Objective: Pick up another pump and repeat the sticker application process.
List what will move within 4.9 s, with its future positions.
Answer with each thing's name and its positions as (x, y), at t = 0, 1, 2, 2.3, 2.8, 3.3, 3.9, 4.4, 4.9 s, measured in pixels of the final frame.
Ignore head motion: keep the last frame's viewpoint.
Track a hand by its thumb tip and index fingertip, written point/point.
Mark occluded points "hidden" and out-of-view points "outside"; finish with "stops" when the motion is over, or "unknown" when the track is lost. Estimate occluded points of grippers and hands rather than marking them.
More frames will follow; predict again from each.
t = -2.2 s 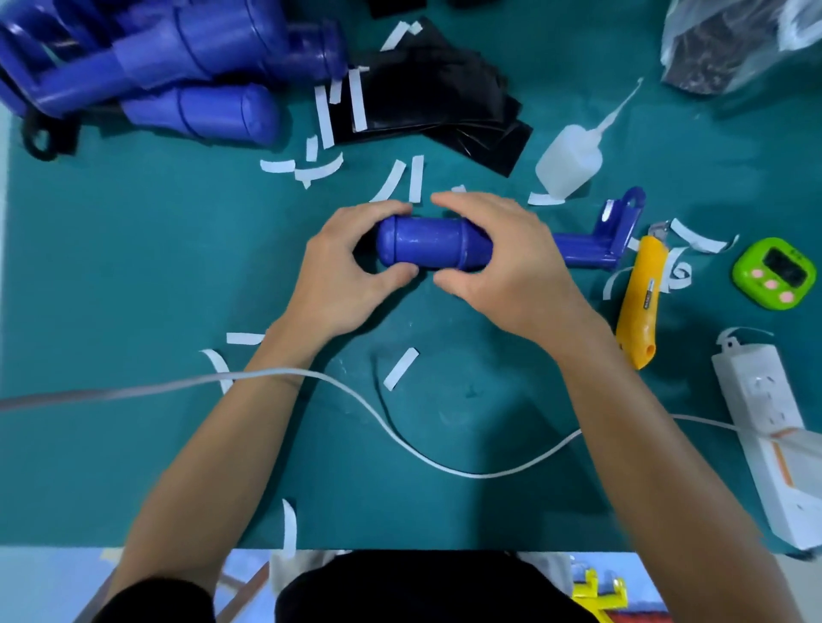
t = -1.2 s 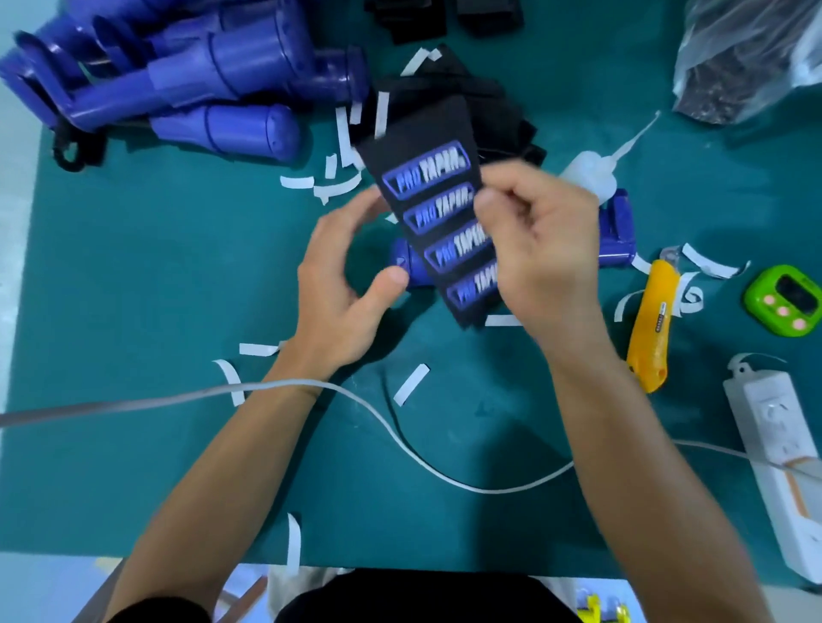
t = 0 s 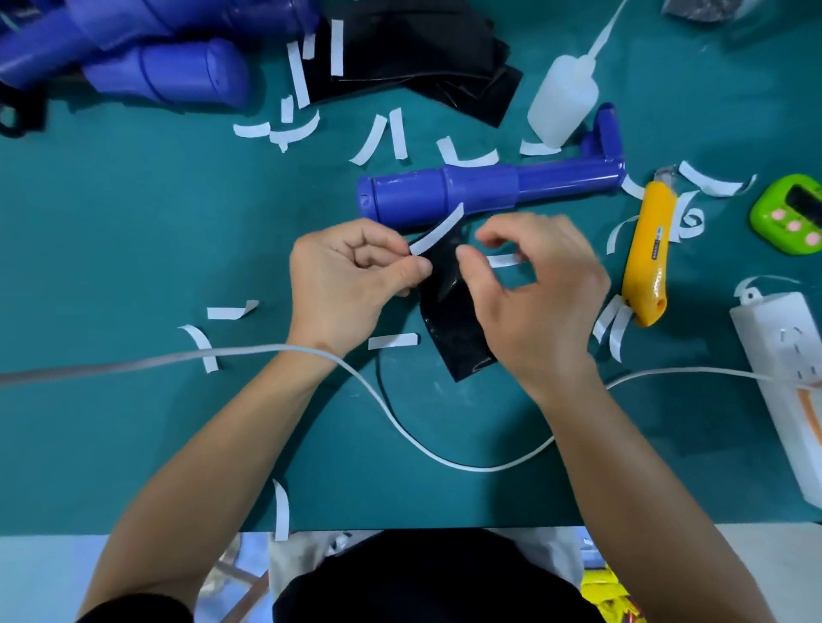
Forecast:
black ProTaper sticker: (456, 302) (456, 319) (456, 319) (457, 326) (461, 322) (455, 328) (466, 320) (470, 320) (449, 315)
white backing strip: (438, 230) (440, 228) (439, 229) (442, 232) (434, 234) (435, 237) (425, 239) (432, 245) (592, 236)
left hand: (428, 264)/(415, 253) (427, 272)/(434, 259) (424, 271)/(428, 265) (424, 276)/(427, 271) (424, 274)/(426, 269) (423, 281)/(429, 273) (422, 276)/(424, 271) (430, 277)/(433, 271) (399, 263)/(401, 262)
right hand: (466, 246)/(480, 242) (449, 262)/(436, 260) (443, 260)/(438, 261) (453, 262)/(453, 284) (448, 258)/(440, 267) (452, 257)/(461, 291) (448, 260)/(433, 265) (450, 251)/(439, 260) (619, 213)/(615, 228)

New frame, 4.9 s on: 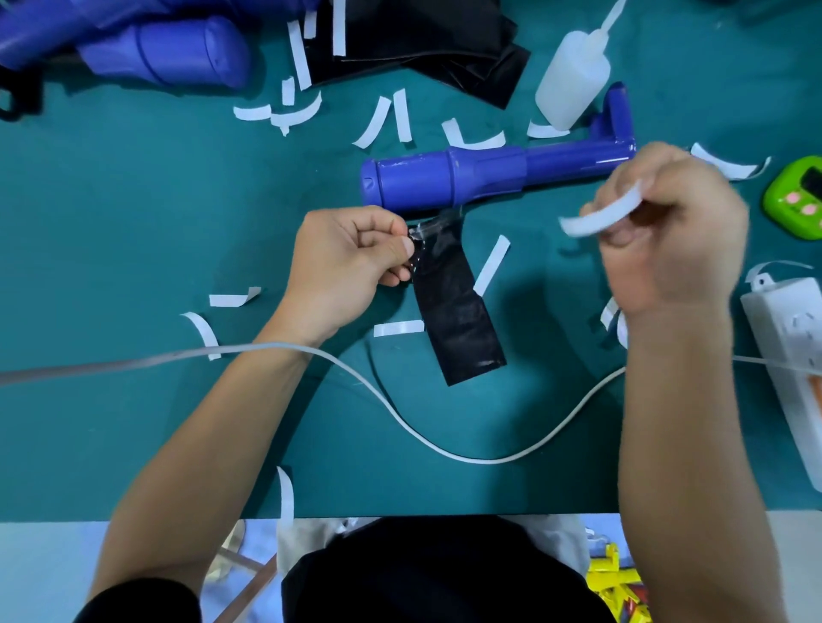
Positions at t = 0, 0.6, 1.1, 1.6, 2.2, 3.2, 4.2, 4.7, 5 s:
blue plastic pump: (502, 170) (502, 170) (502, 170) (502, 170) (502, 170) (493, 186) (493, 181) stops
black ProTaper sticker: (455, 299) (460, 296) (451, 287) (447, 287) (461, 319) stops
translucent glue bottle: (573, 78) (573, 78) (573, 78) (573, 78) (573, 78) (521, 153) (572, 134) (519, 172) (501, 191)
left hand: (403, 249)/(406, 247) (417, 241)/(416, 238) (409, 230)/(412, 228) (395, 223)/(408, 218) (396, 235)/(401, 264) (398, 235)/(385, 174) (404, 235)/(388, 176) (405, 243)/(387, 182) (410, 237)/(388, 177)
right hand: (631, 193)/(627, 209) (502, 227)/(497, 218) (470, 257)/(489, 273) (464, 245)/(474, 261) (499, 247)/(513, 269) (490, 169)/(512, 131) (515, 153)/(528, 129) (464, 169)/(486, 174) (454, 174)/(476, 184)

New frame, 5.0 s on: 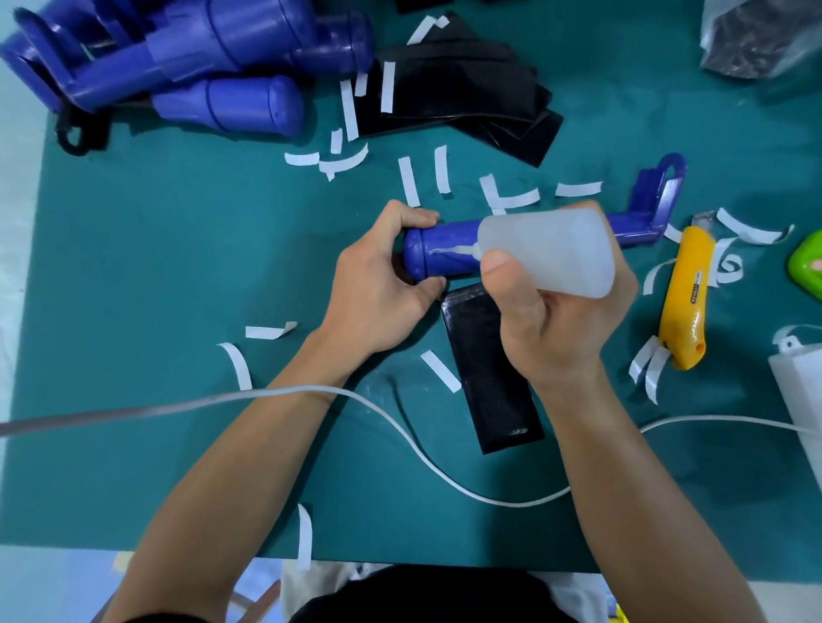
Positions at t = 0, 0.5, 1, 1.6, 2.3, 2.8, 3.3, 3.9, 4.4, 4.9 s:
translucent glue bottle: (543, 251) (532, 252) (532, 254) (529, 257) (540, 251) (555, 246) (572, 240) (593, 234) (724, 101) (654, 125)
left hand: (444, 281)/(428, 226) (444, 281)/(427, 228) (443, 280)/(425, 229) (443, 280)/(426, 231) (442, 280)/(426, 230) (439, 284)/(427, 230) (440, 283)/(427, 230) (440, 284)/(428, 229) (439, 282)/(429, 227) (436, 275)/(434, 210)
right hand: (503, 235)/(520, 242) (491, 241)/(502, 246) (491, 243)/(506, 251) (490, 243)/(506, 257) (500, 239)/(516, 253) (517, 233)/(523, 242) (537, 226)/(546, 247) (556, 222)/(564, 246) (665, 145)/(665, 169) (584, 164)/(585, 165)

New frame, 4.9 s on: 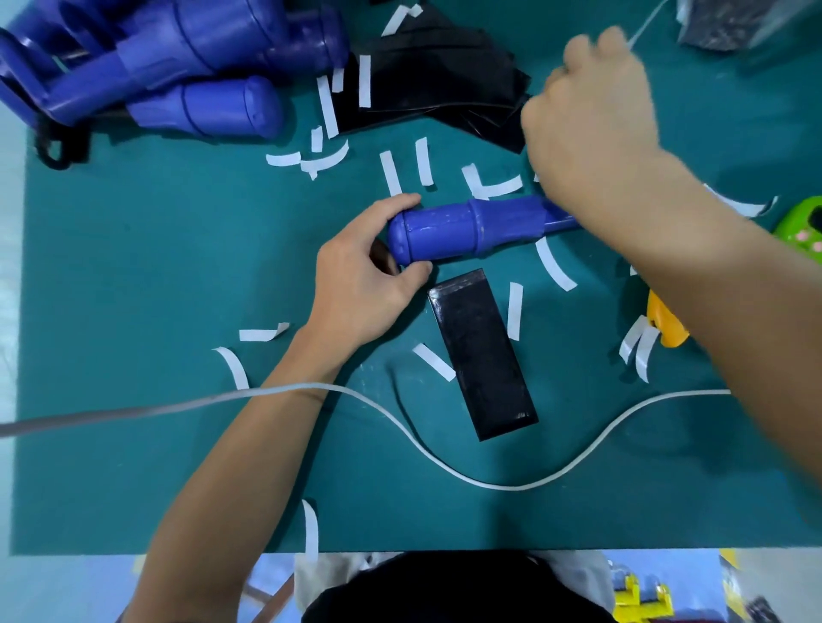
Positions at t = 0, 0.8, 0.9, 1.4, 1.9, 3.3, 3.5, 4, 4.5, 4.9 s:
black ProTaper sticker: (483, 355) (477, 342) (477, 340) (490, 302) (459, 306) (451, 305) (454, 305) (455, 312) (456, 319) (457, 320)
translucent glue bottle: (626, 107) (559, 135) stops
left hand: (423, 267)/(417, 203) (418, 261)/(418, 206) (420, 262)/(419, 206) (406, 267)/(415, 201) (394, 263)/(417, 212) (414, 243)/(425, 205) (411, 230)/(424, 205) (416, 228)/(422, 213) (425, 233)/(424, 227) (439, 264)/(423, 226)
right hand: (564, 147)/(565, 148) (423, 342)/(470, 337) (453, 337)/(479, 341) (501, 289)/(481, 276) (474, 282)/(457, 276) (503, 251)/(503, 289) (505, 219)/(513, 206) (479, 220)/(473, 204) (484, 223)/(474, 207) (486, 226)/(475, 207)

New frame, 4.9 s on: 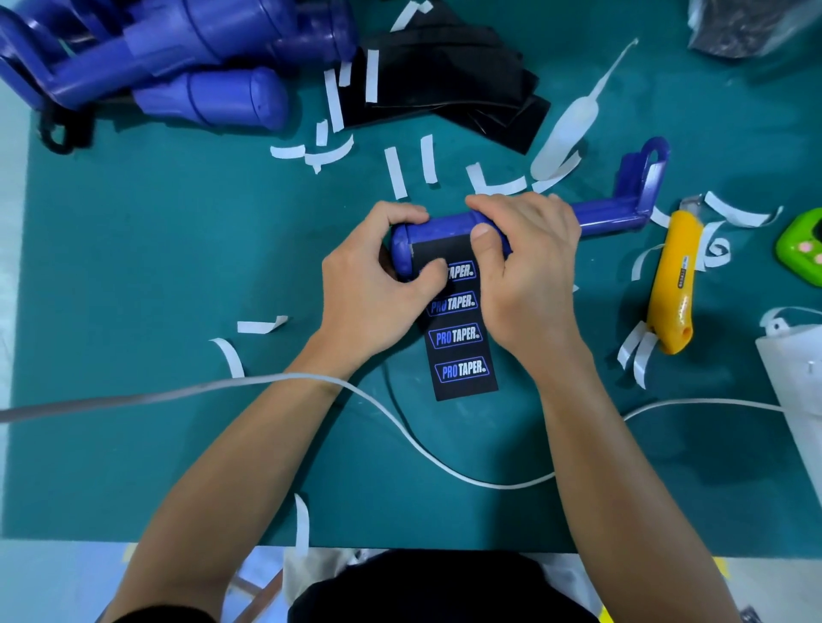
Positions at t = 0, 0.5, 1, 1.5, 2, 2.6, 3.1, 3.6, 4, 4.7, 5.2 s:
black ProTaper sticker: (456, 317) (451, 303) (452, 299) stops
yellow utility knife: (677, 279) (674, 264) (686, 257) (674, 264) (704, 254) (449, 314) (445, 318) (452, 323) (456, 323) (451, 323) (486, 310)
right hand: (488, 224)/(477, 205) (645, 271)/(691, 247) (662, 232)/(703, 220) (660, 280)/(693, 260) (674, 242)/(686, 225) (446, 295)/(446, 292) (443, 298)/(444, 296) (441, 305)/(444, 306) (444, 306)/(446, 307) (443, 304)/(446, 304) (482, 290)/(488, 286)

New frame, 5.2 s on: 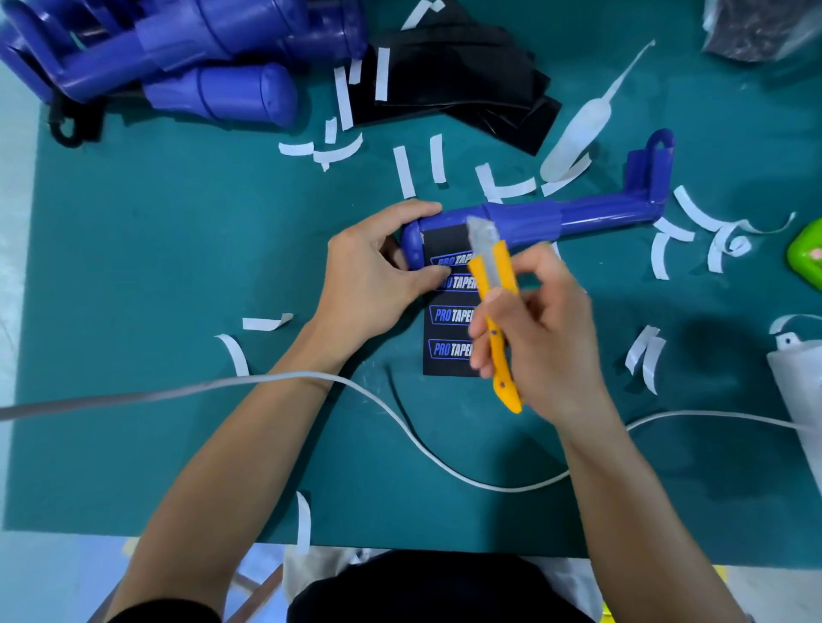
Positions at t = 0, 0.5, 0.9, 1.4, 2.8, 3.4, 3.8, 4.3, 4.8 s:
blue plastic pump: (536, 221) (538, 222) (540, 222) (539, 224) (539, 218) (538, 218) (555, 223) (516, 251) (548, 266)
black ProTaper sticker: (455, 298) (457, 297) (457, 300) (449, 325) (459, 294) (458, 290) (453, 262) (432, 236) (458, 241)
yellow utility knife: (497, 315) (641, 304) (660, 306) stops
left hand: (445, 273)/(440, 208) (444, 271)/(440, 208) (451, 268)/(441, 215) (429, 265)/(438, 250) (444, 270)/(443, 208) (440, 263)/(435, 191) (431, 242)/(405, 175) (410, 243)/(379, 165) (424, 247)/(400, 181)
right hand: (491, 294)/(497, 290) (616, 315)/(613, 285) (465, 257)/(462, 254) (449, 239)/(441, 251) (573, 302)/(526, 287) (576, 249)/(544, 197) (592, 252)/(566, 201) (534, 282)/(529, 215) (524, 301)/(577, 264)

